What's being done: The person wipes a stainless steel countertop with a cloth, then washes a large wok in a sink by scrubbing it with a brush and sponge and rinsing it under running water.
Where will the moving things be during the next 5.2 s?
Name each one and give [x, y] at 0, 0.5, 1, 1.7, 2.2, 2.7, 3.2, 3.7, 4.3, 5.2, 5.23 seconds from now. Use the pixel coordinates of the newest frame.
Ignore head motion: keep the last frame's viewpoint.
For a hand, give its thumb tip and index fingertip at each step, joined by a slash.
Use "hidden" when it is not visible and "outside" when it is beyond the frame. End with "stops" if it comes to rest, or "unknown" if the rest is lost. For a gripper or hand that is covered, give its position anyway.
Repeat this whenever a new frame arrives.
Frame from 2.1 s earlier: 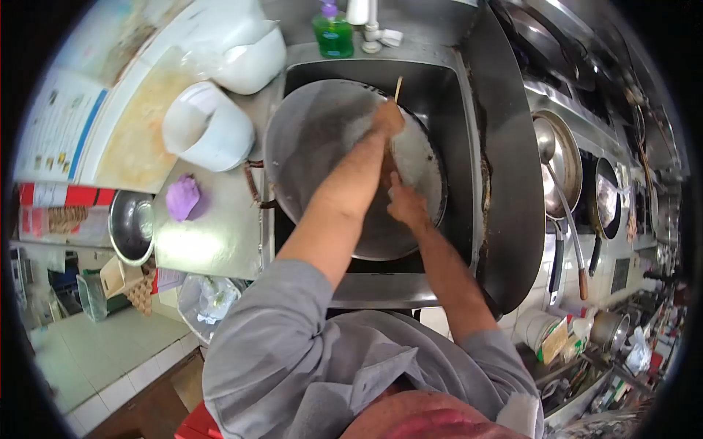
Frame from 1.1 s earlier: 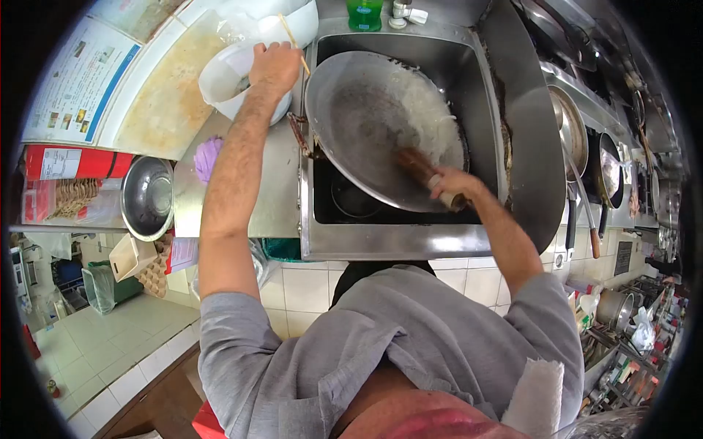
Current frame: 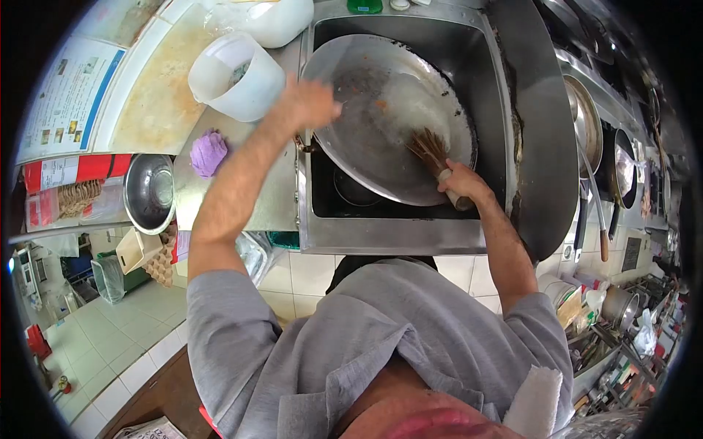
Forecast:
bamboo wok brush: [440, 167] [437, 152] [382, 148] [389, 155] [445, 132] [421, 118] [417, 105] [412, 168] [447, 134] [420, 88] [413, 86]
left hand: [333, 101]/[322, 89] [393, 165]/[401, 147] [305, 115]/[291, 115] [335, 158]/[333, 154] [351, 138]/[361, 104] [305, 114]/[295, 118] [305, 111]/[300, 119] stops
right hand: [440, 188]/[448, 160] [439, 174]/[438, 149] [407, 174]/[393, 140] [403, 196]/[404, 158] [468, 180]/[467, 150] [429, 144]/[431, 120] [401, 120]/[421, 106] [427, 186]/[420, 159] [450, 150]/[459, 133] [431, 124]/[440, 101] [429, 123]/[438, 99]

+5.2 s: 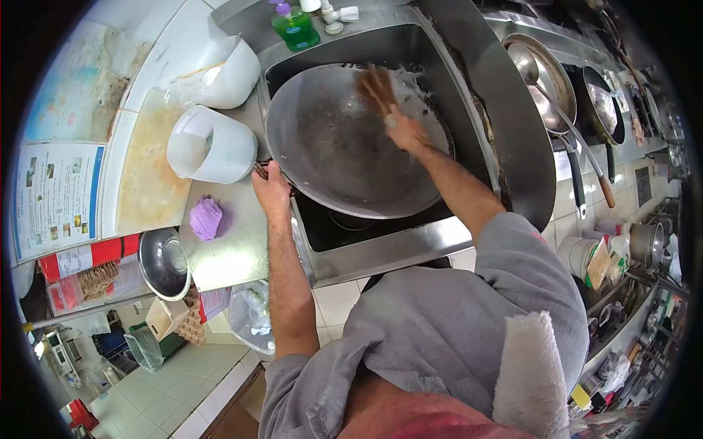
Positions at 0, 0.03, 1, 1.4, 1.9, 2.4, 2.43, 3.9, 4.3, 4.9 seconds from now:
large metal wok: [358, 140] [359, 141] [311, 127] [344, 124] [346, 136] stops
bamboo wok brush: [381, 101] [375, 101] [429, 94] [424, 92] [420, 92] stops
translucent white plastic tub: [212, 146] [212, 146] [212, 146] [212, 146] [212, 146] [207, 148] [207, 147] [200, 162] [216, 149] [205, 170]
grey-blue sponge cloth: [209, 143] [209, 143] [209, 143] [209, 143] [209, 143] [209, 143] [209, 143] [181, 145] [330, 130] [372, 176]
left hand: [272, 161]/[273, 169] [273, 161]/[273, 169] [226, 55]/[217, 85] [267, 92]/[268, 111] [263, 172]/[266, 175] [210, 173]/[195, 169] [213, 173]/[200, 170] [219, 189]/[220, 192] [223, 152]/[224, 145] [217, 173]/[217, 157]
right hand: [397, 134]/[399, 108] [395, 133]/[397, 107] [420, 127]/[432, 106] [426, 113]/[429, 96] [353, 42]/[363, 27] [311, 34]/[321, 19] [298, 41]/[304, 26] [182, 154]/[177, 141] [335, 112]/[317, 106] [385, 158]/[371, 150]

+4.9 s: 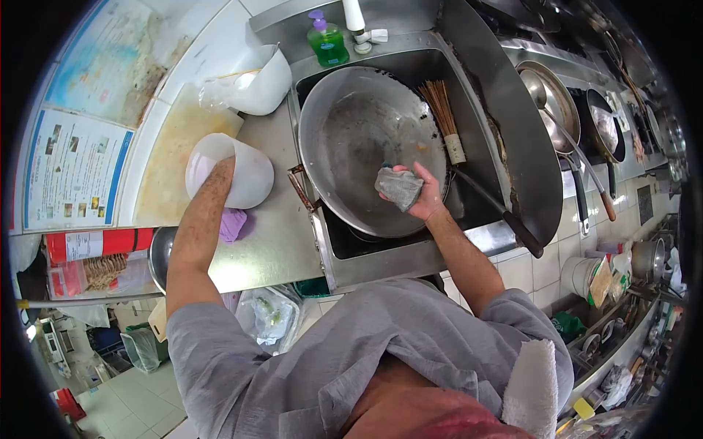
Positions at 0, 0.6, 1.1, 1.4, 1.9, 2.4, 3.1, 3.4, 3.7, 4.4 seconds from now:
grey-blue sponge cloth: [399, 188] [404, 195] [411, 200] [410, 201] [409, 199] [411, 200] [353, 182] [420, 190] [463, 190] [466, 194]
dark scouring pad: hidden hidden [217, 173] hidden hidden hidden [338, 166] [410, 178] [455, 178] [460, 177]
left hand: [244, 175]/[244, 160] [239, 180]/[238, 162] [235, 182]/[235, 161] [219, 195]/[227, 171] [220, 171]/[222, 167] [232, 174]/[232, 170] [339, 172]/[328, 161] [305, 165]/[305, 175] [310, 109]/[309, 129] [290, 147]/[304, 158]
right hand: [412, 171]/[399, 164] [411, 184]/[404, 170] [417, 187]/[410, 176] [415, 187]/[408, 178] [414, 185]/[407, 177] [413, 186]/[408, 177] [349, 158]/[341, 154] [415, 165]/[414, 163] [460, 167]/[461, 167] [467, 172]/[468, 170]

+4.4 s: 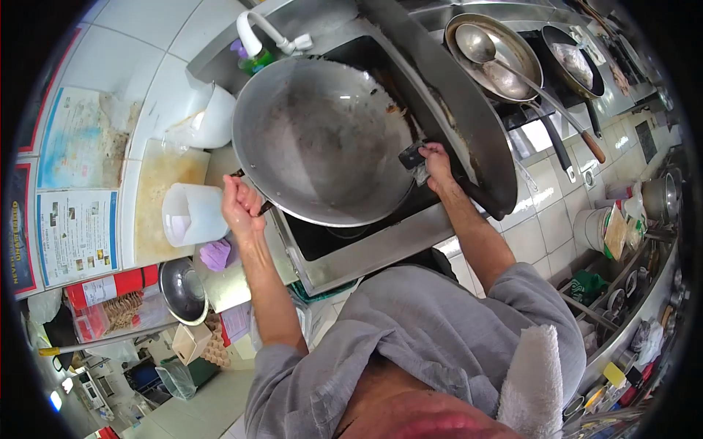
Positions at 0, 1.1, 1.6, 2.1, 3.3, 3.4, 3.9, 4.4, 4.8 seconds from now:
grey-blue sponge cloth: [422, 171] [391, 121] [385, 123] [318, 200] [362, 78] [323, 67] [371, 140] [390, 97] [321, 75]
dark scouring pad: [412, 156] hidden hidden [312, 195] [358, 70] [360, 72] [370, 82] [380, 91] [367, 100]
left hand: [223, 177]/[237, 183] [244, 186]/[255, 194] stops
right hand: [419, 149]/[421, 147] [388, 132]/[379, 125] [381, 139]/[368, 128] [314, 211]/[312, 202] [342, 72]/[353, 64] [313, 69]/[326, 61] [365, 156]/[353, 145] [382, 105]/[377, 93] [313, 79]/[326, 68]

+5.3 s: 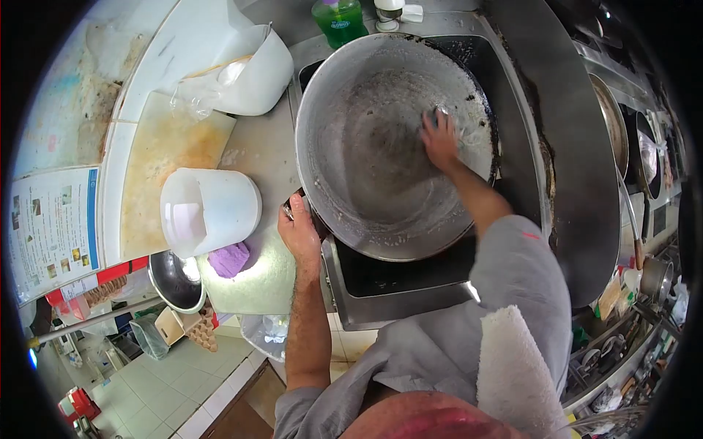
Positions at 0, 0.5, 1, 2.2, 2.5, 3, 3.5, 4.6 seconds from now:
large metal wok: [394, 146] [395, 145] [396, 149] [414, 170] [414, 170] [406, 158] [402, 151] [392, 154]
grey-blue sponge cloth: [440, 121] [319, 92] [324, 105] [404, 214] [398, 210] [446, 227] [462, 150] [395, 84]
dark scouring pad: [434, 116] [316, 87] [311, 115] [388, 205] [377, 200] [439, 229] hidden hidden
left hand: [292, 195]/[304, 202] [293, 196]/[304, 200] [295, 196]/[301, 203] [398, 208]/[383, 195] [373, 203]/[355, 187] [296, 192]/[290, 197] stops
right hand: [420, 136]/[422, 116] [316, 106]/[322, 80] [285, 130]/[325, 88] [408, 172]/[399, 168] [397, 194]/[396, 168] [443, 226]/[426, 219] [463, 153]/[454, 134] [385, 94]/[391, 88]

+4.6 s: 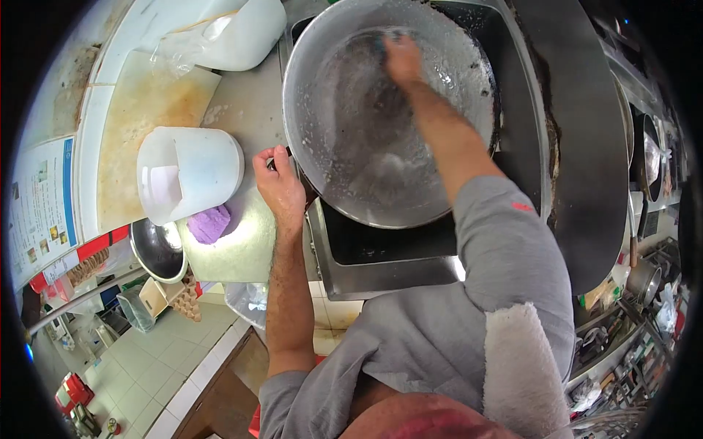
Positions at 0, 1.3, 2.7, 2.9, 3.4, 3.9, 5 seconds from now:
grey-blue sponge cloth: [395, 44] [309, 145] [400, 11] [335, 157] [456, 32] [357, 194] [339, 124]
dark scouring pad: hidden [297, 136] [391, 9] [328, 157] [338, 173] [347, 189] [332, 130]
right hand: [384, 53]/[390, 47] [315, 152]/[302, 140] [399, 19]/[407, 17] [337, 159]/[333, 141] [462, 54]/[452, 47] [363, 210]/[358, 191] [347, 122]/[337, 114]

